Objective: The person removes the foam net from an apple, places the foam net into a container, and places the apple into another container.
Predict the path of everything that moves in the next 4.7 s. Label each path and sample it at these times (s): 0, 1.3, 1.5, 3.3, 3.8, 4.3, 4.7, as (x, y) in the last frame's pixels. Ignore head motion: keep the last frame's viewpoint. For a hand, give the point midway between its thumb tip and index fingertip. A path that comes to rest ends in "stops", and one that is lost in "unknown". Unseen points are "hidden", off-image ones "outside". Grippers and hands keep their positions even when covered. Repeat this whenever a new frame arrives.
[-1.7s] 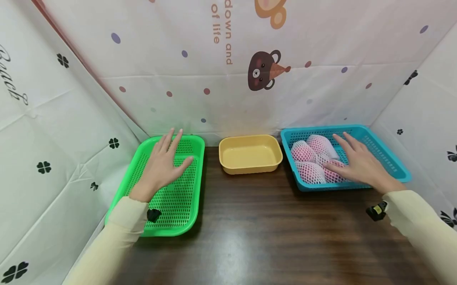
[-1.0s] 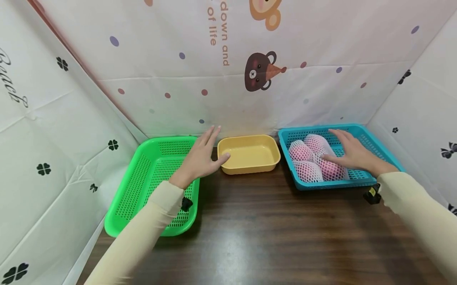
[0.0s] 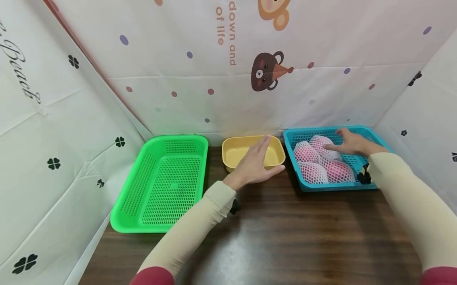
red apple: (321, 145) (321, 145) (321, 145) hidden (324, 141) (330, 138) (333, 136)
white foam net: (323, 146) (323, 146) (323, 146) hidden (324, 142) (329, 139) (332, 138)

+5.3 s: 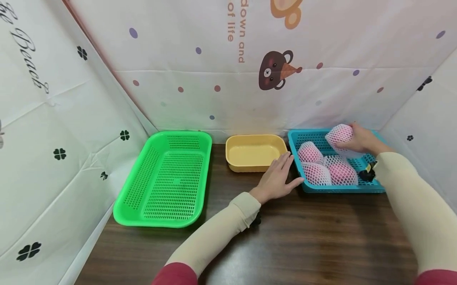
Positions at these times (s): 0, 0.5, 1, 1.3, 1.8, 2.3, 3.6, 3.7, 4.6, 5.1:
red apple: (341, 136) (342, 135) (340, 134) (337, 133) (328, 137) (320, 140) (295, 153) (290, 154) (267, 169) (259, 177)
white foam net: (340, 138) (341, 137) (338, 135) (336, 134) (328, 138) (320, 141) (296, 154) (292, 155) (268, 170) (260, 178)
left hand: (301, 167) (291, 161) (276, 158) (268, 158) (259, 159) (254, 163) (244, 178) (243, 179) (238, 182) (236, 181)
right hand: (346, 134) (346, 134) (342, 134) (340, 133) (330, 138) (323, 142) (296, 154) (293, 155) (270, 170) (261, 177)

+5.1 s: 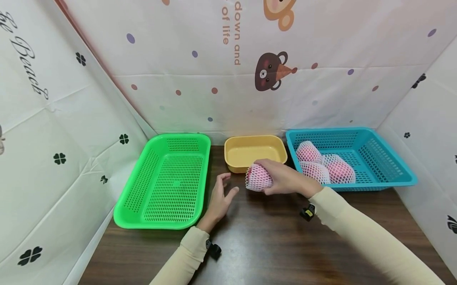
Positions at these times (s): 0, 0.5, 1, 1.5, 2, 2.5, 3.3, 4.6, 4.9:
red apple: (258, 177) (250, 184) (245, 186) stops
white foam net: (258, 178) (251, 184) (247, 187) (244, 189) (245, 189) (244, 189) (244, 188) (247, 187) (250, 187)
right hand: (260, 177) (252, 184) (247, 187) (245, 188) (245, 188) (245, 188) (245, 188) (251, 185) (255, 184)

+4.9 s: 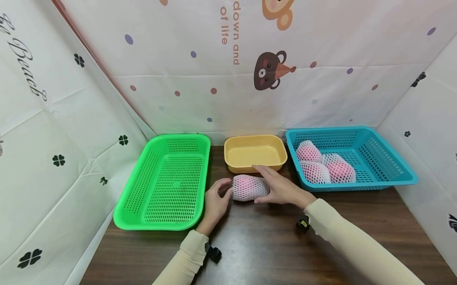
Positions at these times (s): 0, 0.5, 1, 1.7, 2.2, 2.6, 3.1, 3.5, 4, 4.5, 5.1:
red apple: (245, 188) (246, 188) (246, 187) (245, 188) (244, 187) (243, 187) (242, 187) (241, 187) (241, 188) (239, 187) (235, 190)
left hand: (233, 185) (238, 186) (240, 188) (242, 189) (242, 188) (244, 187) (244, 187) (243, 187) (243, 187) (241, 187) (238, 189)
right hand: (255, 184) (258, 184) (258, 184) (260, 184) (264, 185) (265, 187) (263, 189) (261, 189) (259, 188) (262, 187) (265, 182)

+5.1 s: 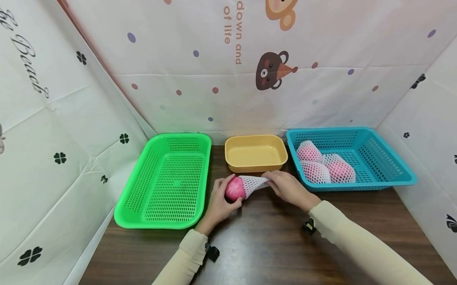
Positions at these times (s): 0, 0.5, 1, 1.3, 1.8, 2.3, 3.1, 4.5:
white foam net: (253, 184) (257, 179) (259, 167) (257, 159) (255, 143) (250, 140) (240, 149) (241, 154)
right hand: (266, 182) (268, 174) (266, 165) (266, 160) (264, 145) (256, 141) (245, 150) (246, 155)

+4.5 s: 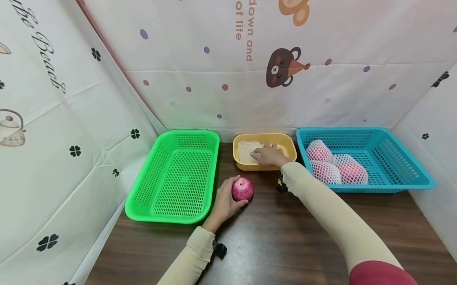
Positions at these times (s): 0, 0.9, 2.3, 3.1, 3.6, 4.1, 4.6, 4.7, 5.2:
red apple: (242, 189) (243, 189) (247, 189) (246, 188) (243, 186) (230, 176) (209, 168) (204, 166) (182, 162)
left hand: (245, 190) (246, 190) (253, 191) (252, 191) (249, 187) (236, 178) (214, 168) (209, 166) (184, 162)
right hand: (254, 153) (256, 154) (253, 153) (250, 160) (248, 163) (243, 166) (235, 169) (234, 170) (226, 173)

